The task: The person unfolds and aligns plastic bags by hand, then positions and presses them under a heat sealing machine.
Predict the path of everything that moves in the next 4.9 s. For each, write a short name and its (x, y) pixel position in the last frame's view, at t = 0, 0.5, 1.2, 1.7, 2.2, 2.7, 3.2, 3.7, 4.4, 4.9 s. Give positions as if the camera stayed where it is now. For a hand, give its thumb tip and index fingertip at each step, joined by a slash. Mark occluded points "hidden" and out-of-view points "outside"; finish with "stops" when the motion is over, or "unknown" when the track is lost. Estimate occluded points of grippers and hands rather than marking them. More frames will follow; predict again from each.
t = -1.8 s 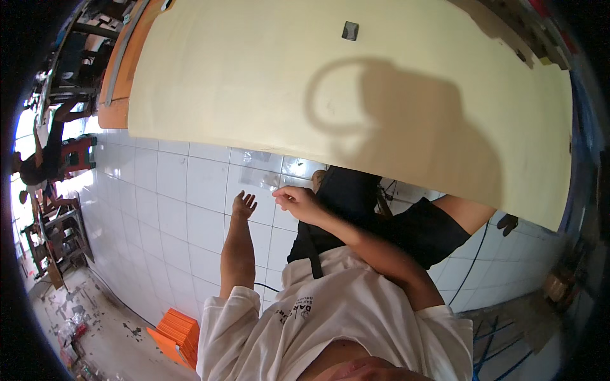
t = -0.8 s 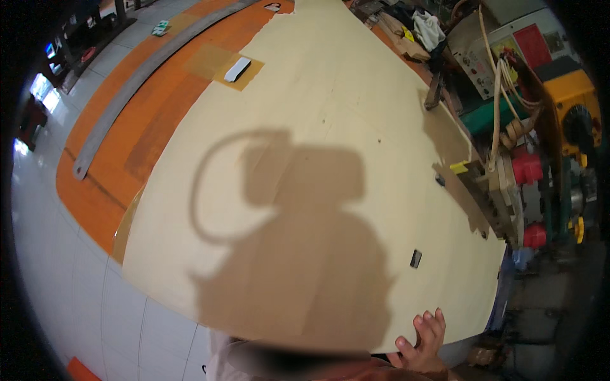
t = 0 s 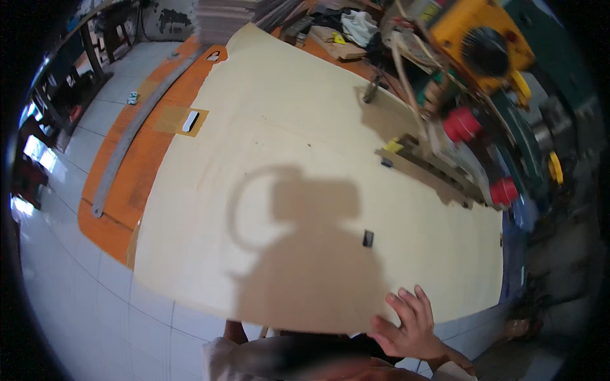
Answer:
clear plastic bag: hidden (211, 315) (430, 340) (446, 323) (447, 314) (450, 312) (443, 319) (441, 330) (469, 330) (474, 331)
left hand: (232, 282)/(227, 280) (221, 330)/(216, 326) outside (441, 286)/(439, 275) (407, 257)/(407, 257) (401, 251)/(399, 237) (406, 261)/(410, 240) (420, 281)/(414, 281) (461, 330)/(459, 285) (489, 333)/(492, 307)
right hand: (375, 332)/(371, 318) outside (467, 331)/(474, 326) (486, 302)/(491, 295) (488, 300)/(497, 287) (489, 306)/(505, 291) (480, 304)/(495, 288) (484, 293)/(488, 290) (507, 294)/(505, 289) (499, 276)/(496, 274)

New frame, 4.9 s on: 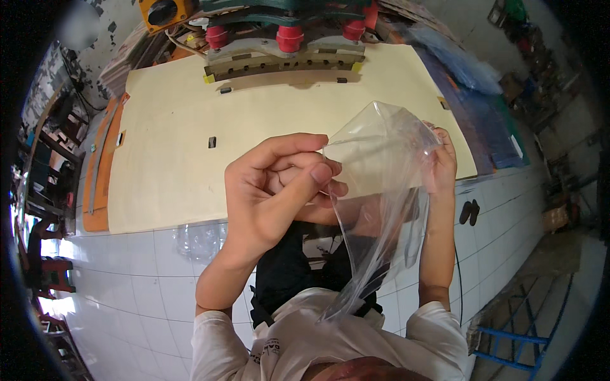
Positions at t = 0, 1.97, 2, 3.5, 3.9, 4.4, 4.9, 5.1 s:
clear plastic bag: (381, 195) (355, 227) (353, 228) (323, 206) (328, 206) (334, 207) stops
left hand: (321, 167)/(318, 137) (300, 201)/(298, 192) (302, 201)/(300, 190) (315, 161)/(321, 151) (322, 159)/(323, 153) (328, 163)/(331, 157) (334, 168)/(343, 141) (334, 159)/(343, 125)
right hand: (439, 135)/(433, 133) (368, 178)/(371, 156) (366, 179)/(368, 160) (342, 166)/(339, 163) (350, 165)/(349, 161) (350, 163)/(353, 163) (354, 155)/(352, 148) (353, 158)/(349, 142)

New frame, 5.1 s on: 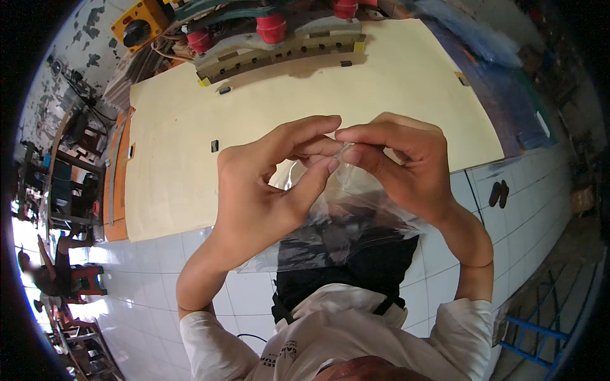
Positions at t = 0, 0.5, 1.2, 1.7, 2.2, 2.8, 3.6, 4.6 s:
clear plastic bag: (335, 214) (342, 222) (345, 226) (340, 224) (339, 237) (324, 206) (341, 204) (354, 218)
left hand: (326, 157)/(331, 118) (323, 157)/(313, 109) (326, 155)/(321, 122) (324, 157)/(327, 137) (316, 153)/(323, 135) (329, 138)/(321, 112) (338, 140)/(355, 116) (353, 152)/(371, 139)
right hand: (350, 154)/(345, 136) (346, 147)/(339, 131) (343, 141)/(338, 139) (343, 147)/(335, 145) (346, 160)/(348, 144) (354, 137)/(360, 134) (359, 148)/(363, 141) (383, 155)/(383, 148)

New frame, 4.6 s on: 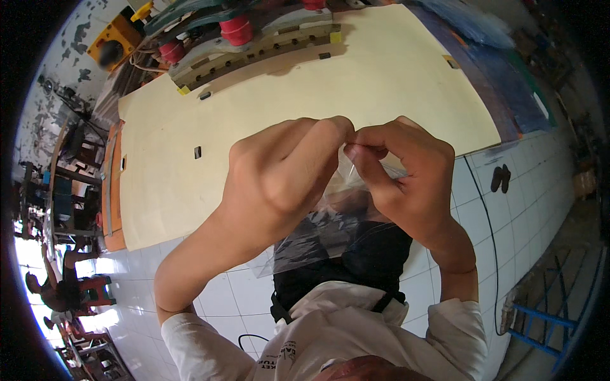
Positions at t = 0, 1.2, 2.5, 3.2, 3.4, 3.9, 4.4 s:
clear plastic bag: (329, 219) (320, 214) (320, 250) (357, 215) (383, 188) (324, 218) (287, 197)
left hand: (323, 149)/(338, 133) (323, 147)/(316, 95) (319, 193)/(277, 109) (245, 227)/(212, 168) (265, 259)/(215, 200) (198, 213)/(174, 175) (180, 185)/(182, 174)
right hand: (358, 149)/(357, 142) (350, 138)/(348, 132) (343, 168)/(337, 157) (518, 118)/(506, 122) (518, 120)/(509, 126) (480, 108)/(471, 119) (451, 99)/(442, 110)

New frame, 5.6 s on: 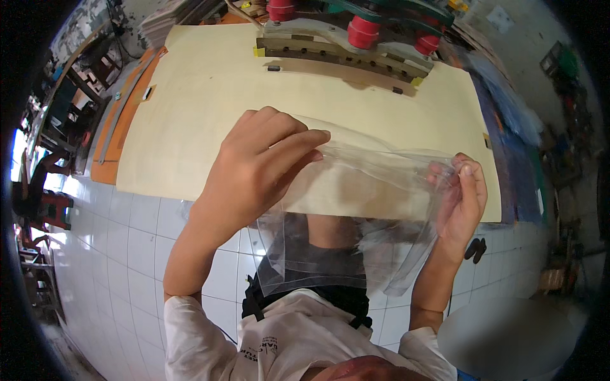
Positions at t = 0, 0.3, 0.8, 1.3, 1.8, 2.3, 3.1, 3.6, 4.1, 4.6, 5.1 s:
clear plastic bag: (353, 208) (356, 210) (355, 207) (353, 197) (352, 181) (359, 204) (348, 200) (370, 231) (362, 253) (356, 241) (351, 264)
left hand: (313, 157)/(321, 137) (310, 164)/(319, 147) (308, 168)/(306, 163) (291, 156)/(301, 140) (278, 163)/(255, 90) (255, 189)/(300, 96) (297, 203)/(276, 111) (307, 188)/(315, 170) (309, 199)/(306, 187) (288, 184)/(288, 182) (294, 224)/(286, 209)
right hand: (470, 166)/(456, 163) (475, 167)/(462, 167) (475, 171)/(464, 170) (479, 178)/(470, 171) (493, 180)/(482, 171) (496, 177)/(486, 174) (491, 181)/(478, 176) (475, 178)/(456, 171) (466, 177)/(454, 171) (477, 175)/(466, 172) (483, 218)/(474, 208)

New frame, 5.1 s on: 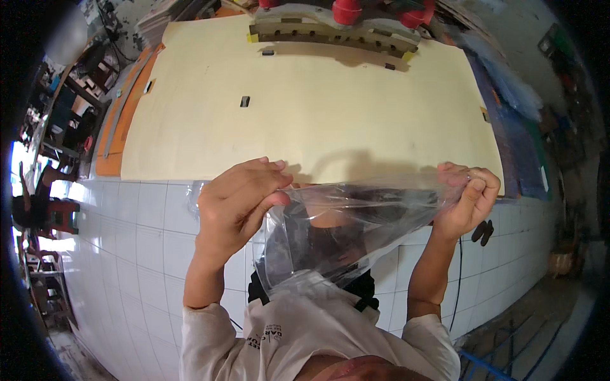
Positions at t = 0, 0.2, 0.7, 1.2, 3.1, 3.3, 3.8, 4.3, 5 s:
clear plastic bag: (348, 229) (339, 235) (356, 219) (367, 228) (352, 202) (372, 225) (382, 225) (387, 207) (387, 211)
left hand: (289, 190)/(281, 176) (289, 211)/(279, 201) (258, 193)/(252, 197) (383, 179)/(381, 151) (316, 91)/(310, 91) (325, 107)/(322, 108) (341, 136)/(337, 133) (332, 133)/(329, 132) (333, 138)/(331, 138)
right hand: (481, 181)/(471, 172) (479, 185)/(471, 177) (456, 162)/(447, 157) (403, 168)/(408, 153) (394, 239)/(392, 230) (419, 281)/(400, 280) (374, 220)/(326, 163) (377, 187)/(350, 130) (380, 186)/(367, 124)

